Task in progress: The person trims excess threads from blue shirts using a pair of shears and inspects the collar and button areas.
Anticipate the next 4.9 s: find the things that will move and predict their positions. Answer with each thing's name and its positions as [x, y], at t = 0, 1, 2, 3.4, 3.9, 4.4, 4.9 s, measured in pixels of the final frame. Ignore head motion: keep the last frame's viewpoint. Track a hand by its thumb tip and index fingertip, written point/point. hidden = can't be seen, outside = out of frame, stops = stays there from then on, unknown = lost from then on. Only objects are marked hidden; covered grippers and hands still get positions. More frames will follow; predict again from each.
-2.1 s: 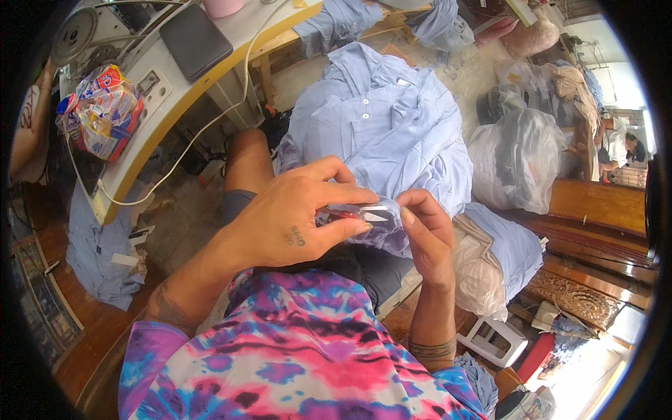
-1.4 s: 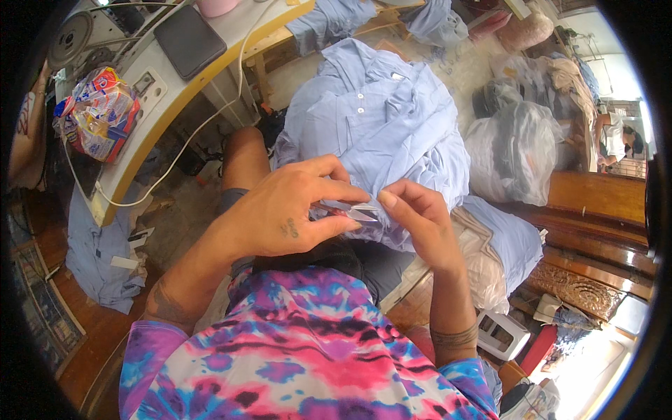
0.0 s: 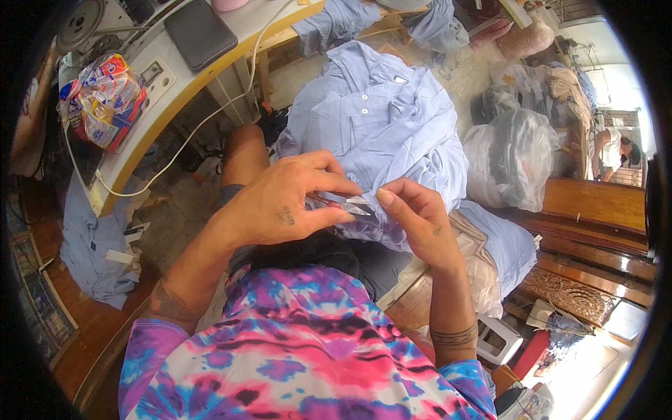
red-handled thread snips: [338, 204] [340, 199] [343, 198] [340, 191] [339, 205] [344, 191] [336, 194]
left hand: [342, 219]/[354, 192] [342, 227]/[346, 202] [344, 213]/[346, 199] [349, 213]/[351, 187] [347, 225]/[349, 205] [370, 204]/[364, 192] [365, 200]/[365, 199]
right hand: [383, 195]/[375, 202] [365, 195]/[360, 202] [369, 193]/[365, 196] [381, 184]/[371, 187] [369, 183]/[364, 186] [392, 176]/[379, 181] [378, 204]/[380, 184]

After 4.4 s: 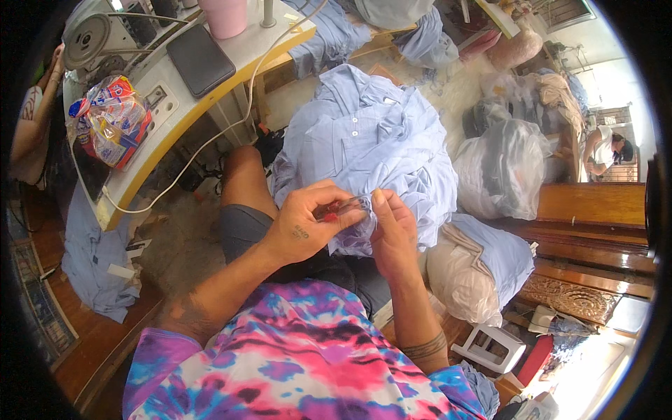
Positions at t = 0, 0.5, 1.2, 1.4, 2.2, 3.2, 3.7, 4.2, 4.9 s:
red-handled thread snips: [336, 209] [327, 212] [344, 223] [324, 225] [323, 244] [367, 109] [349, 105] [355, 102] [370, 103]
light blue shirt: [391, 181] [391, 182] [392, 187] [393, 198] [405, 199] [384, 201] [374, 201] [382, 201] [373, 200]
left hand: [360, 221]/[354, 210] [354, 217]/[355, 216] [368, 229]/[360, 233] [345, 233]/[339, 238] [338, 250]/[331, 252] [400, 118]/[395, 145] [376, 118]/[369, 146] [386, 113]/[382, 135] [398, 111]/[394, 140]
right hand: [380, 194]/[369, 199] [367, 221]/[368, 202] [418, 186]/[413, 194] [450, 170]/[440, 177] [487, 113]/[479, 119] [375, 196]/[386, 142] [387, 185]/[395, 177] [415, 177]/[410, 159] [398, 164]/[382, 170]

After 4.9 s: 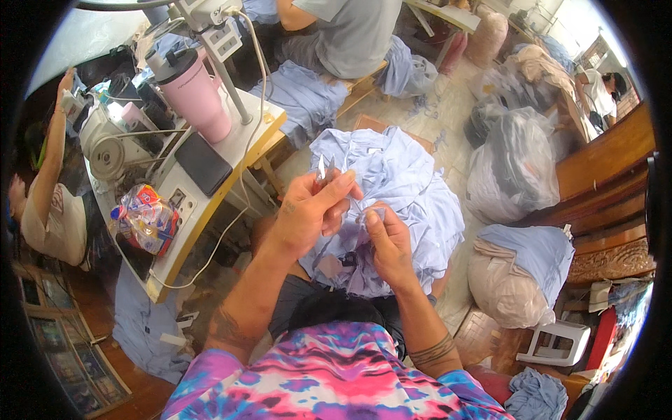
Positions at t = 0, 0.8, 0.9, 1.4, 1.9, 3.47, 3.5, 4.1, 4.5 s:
red-handled thread snips: [323, 175] [206, 305] [198, 316] [371, 182] [393, 116] hidden hidden [318, 244] hidden
light blue shirt: [362, 247] [382, 237] [383, 234] [396, 224] [402, 178] [297, 97] stops
light blue shirt: [368, 160] [368, 160] [368, 160] [368, 160] [368, 160] [368, 160] [368, 160] [413, 252] [441, 248]
thin blue fabric strip: [357, 208] [265, 288] [253, 302] hidden hidden hidden hidden [283, 297] [283, 297]
left hand: [346, 174]/[354, 197] [233, 299]/[230, 306] [211, 319]/[211, 317] [397, 203]/[397, 182] [429, 128]/[424, 130] [298, 259]/[298, 261] [296, 253]/[295, 253] [334, 250]/[323, 246] [322, 184]/[313, 192]
right hand: [370, 213]/[360, 220] [425, 189]/[405, 205] [427, 186]/[410, 211] [448, 180]/[425, 206] [416, 249]/[419, 243] [332, 97]/[333, 89] [347, 126]/[349, 114] [435, 249]/[442, 250] [515, 129]/[509, 130]

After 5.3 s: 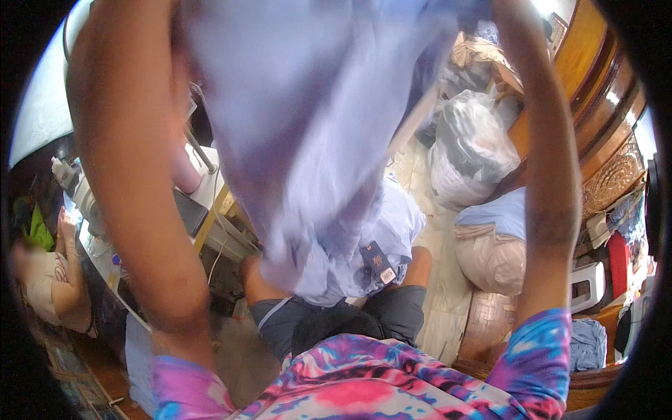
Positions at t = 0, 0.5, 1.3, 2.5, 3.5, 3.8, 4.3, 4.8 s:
red-handled thread snips: hidden [286, 283] [299, 260] [314, 294] hidden hidden hidden hidden
light blue shirt: [320, 136] [343, 225] [343, 225] [333, 225] [327, 222] stops
left hand: [182, 21]/[172, 9] [306, 283]/[302, 274] [317, 259]/[316, 252] [335, 287]/[333, 273] [326, 281]/[342, 280] [325, 279]/[342, 277] [322, 272]/[345, 284] [328, 275]/[342, 286]
right hand: outside/[463, 3] [376, 245]/[383, 236] [344, 275]/[350, 266] [356, 271]/[347, 269] [354, 267]/[346, 263] [354, 267]/[346, 262] [346, 270]/[347, 265] [346, 271]/[346, 268]

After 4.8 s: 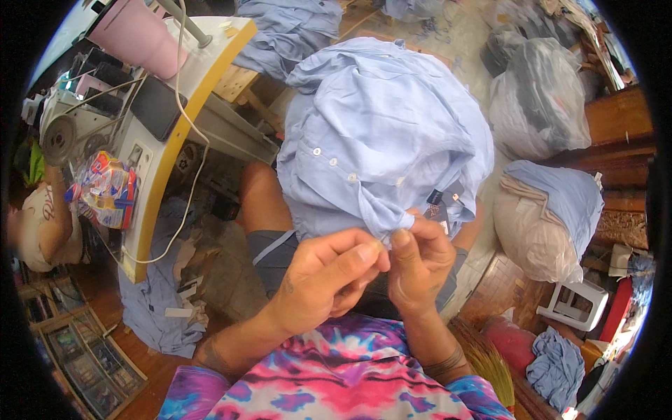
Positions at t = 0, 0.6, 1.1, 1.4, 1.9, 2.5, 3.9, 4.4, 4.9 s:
red-handled thread snips: hidden [345, 227] [340, 220] [337, 267] [327, 230] [314, 227] [344, 239] [340, 240] [336, 240]
left hand: [365, 244]/[384, 264] [379, 231]/[371, 220] [376, 226]/[371, 228] [373, 265]/[362, 226] [369, 236]/[369, 219] [351, 232]/[356, 214] [316, 245]/[347, 222] [315, 249]/[344, 223] [315, 246]/[339, 222]
right hand: [393, 233]/[394, 227] [405, 229]/[389, 217] [396, 224]/[376, 216] [394, 221]/[373, 215] [377, 248]/[375, 234] [375, 237]/[382, 221] [367, 236]/[373, 220] [361, 236]/[368, 221] [359, 235]/[365, 222]

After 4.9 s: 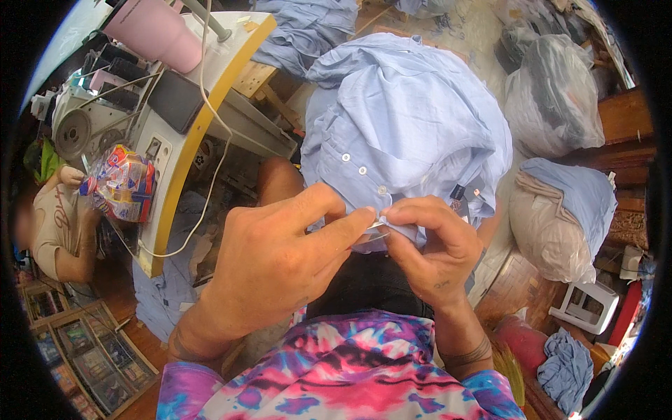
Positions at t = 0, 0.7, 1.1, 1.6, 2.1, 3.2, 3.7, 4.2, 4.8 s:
red-handled thread snips: [365, 232] [339, 242] [342, 233] [323, 203] [353, 232] [338, 231] [344, 225] [345, 208] [348, 232]
light blue shirt: [405, 136] [406, 136] [409, 133] [412, 130] [413, 131] [416, 136] [420, 134] [417, 130] [413, 132]
left hand: [343, 239]/[369, 214] [346, 241]/[366, 223] [357, 235]/[363, 222] [353, 206]/[355, 195] [355, 232]/[375, 207] [341, 228]/[361, 211] [351, 227]/[359, 217] [374, 219]/[374, 207] [362, 230]/[365, 216]
right hand: [386, 228]/[393, 215] [387, 235]/[383, 221] [384, 230]/[382, 220] [376, 222]/[376, 211] [393, 220]/[396, 202] [385, 222]/[383, 209] [383, 225]/[380, 213] [394, 223]/[406, 209] [393, 226]/[396, 215]

